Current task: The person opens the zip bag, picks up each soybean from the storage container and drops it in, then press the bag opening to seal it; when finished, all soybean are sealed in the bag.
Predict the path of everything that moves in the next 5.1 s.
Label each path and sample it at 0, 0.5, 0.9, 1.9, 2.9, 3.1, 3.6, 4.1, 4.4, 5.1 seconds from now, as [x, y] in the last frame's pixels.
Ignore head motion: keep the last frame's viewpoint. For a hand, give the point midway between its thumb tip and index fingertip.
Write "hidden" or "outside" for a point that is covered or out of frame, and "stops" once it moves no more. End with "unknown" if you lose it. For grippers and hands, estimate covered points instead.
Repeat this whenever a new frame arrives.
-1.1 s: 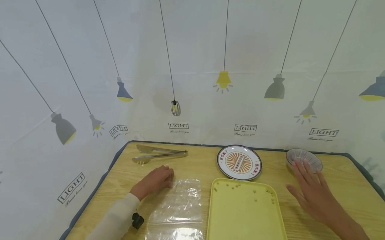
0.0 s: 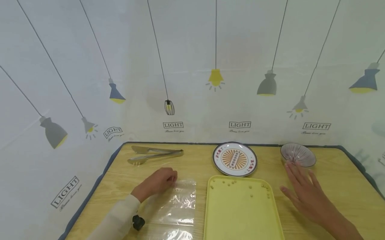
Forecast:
clear plastic zip bag: [173, 211] [173, 213] [171, 215] [171, 213] [169, 213] [165, 214] [162, 206] [164, 199] [168, 195] [167, 195]
left hand: [176, 179] [177, 182] [178, 180] [171, 180] [177, 192] [173, 190] [176, 185] [176, 182] [176, 175] [173, 171]
right hand: [279, 172] [275, 174] [274, 175] [276, 177] [279, 180] [279, 181] [279, 182] [278, 183] [280, 183] [267, 182]

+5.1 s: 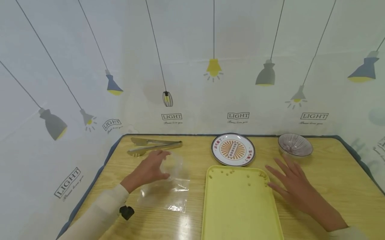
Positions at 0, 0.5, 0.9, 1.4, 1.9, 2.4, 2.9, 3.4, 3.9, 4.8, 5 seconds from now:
clear plastic zip bag: [167, 185] [174, 189] [179, 188] [181, 188] stops
soybean: [249, 185] [249, 185] [249, 184] [250, 183] [236, 175] [194, 166] hidden hidden hidden hidden hidden
soybean: [227, 174] [227, 174] [227, 174] [227, 174] [227, 174] hidden hidden hidden [228, 176] [219, 170] [215, 169]
left hand: [172, 162] [175, 166] [178, 165] [179, 164] [180, 164] [186, 166] stops
right hand: [264, 172] [251, 177] [247, 181] [247, 182] [233, 174] [194, 165] [195, 158] [223, 162] [226, 172] [218, 169] [214, 167]

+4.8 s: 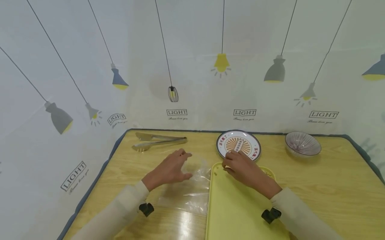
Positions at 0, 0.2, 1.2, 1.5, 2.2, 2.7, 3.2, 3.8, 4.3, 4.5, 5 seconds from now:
soybean: [224, 167] [220, 166] [196, 156] hidden hidden hidden hidden hidden hidden hidden hidden
soybean: hidden hidden hidden hidden [254, 172] [254, 172] [254, 172] [241, 164] [217, 155] [204, 154] hidden
right hand: [223, 166] [219, 165] [198, 158] [207, 152] [250, 168] [253, 170] [253, 171] [240, 163] [216, 155] [204, 153] [207, 152]

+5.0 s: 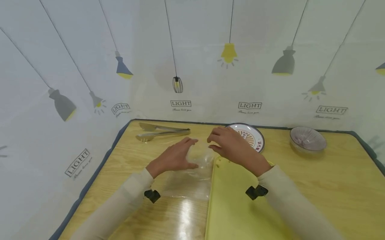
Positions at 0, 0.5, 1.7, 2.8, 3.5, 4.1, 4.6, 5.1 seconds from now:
soybean: hidden hidden [268, 165] [250, 149] [218, 143] [200, 146] hidden hidden
right hand: [210, 145] [246, 146] [266, 164] [249, 150] [219, 143] [201, 146] [206, 146] [230, 146]

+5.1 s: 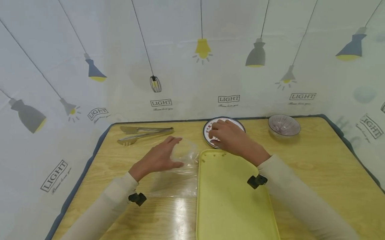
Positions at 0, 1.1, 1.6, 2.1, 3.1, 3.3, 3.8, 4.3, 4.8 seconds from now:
soybean: hidden [254, 156] [253, 156] [251, 155] [212, 140] [198, 139] [181, 142] hidden hidden
right hand: [212, 140] [253, 154] [253, 155] [250, 154] [213, 139] [199, 139] [184, 143] [196, 142] [223, 144]

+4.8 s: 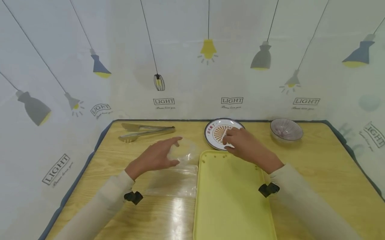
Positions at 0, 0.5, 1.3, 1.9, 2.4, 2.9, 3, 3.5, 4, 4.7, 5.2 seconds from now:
soybean: hidden [250, 159] [252, 158] [248, 153] [222, 143] [191, 143] [186, 144] hidden hidden hidden hidden
right hand: [224, 146] [248, 156] [251, 156] [246, 153] [222, 144] [193, 143] [188, 144] [195, 138] [215, 140] [249, 154] [252, 157]

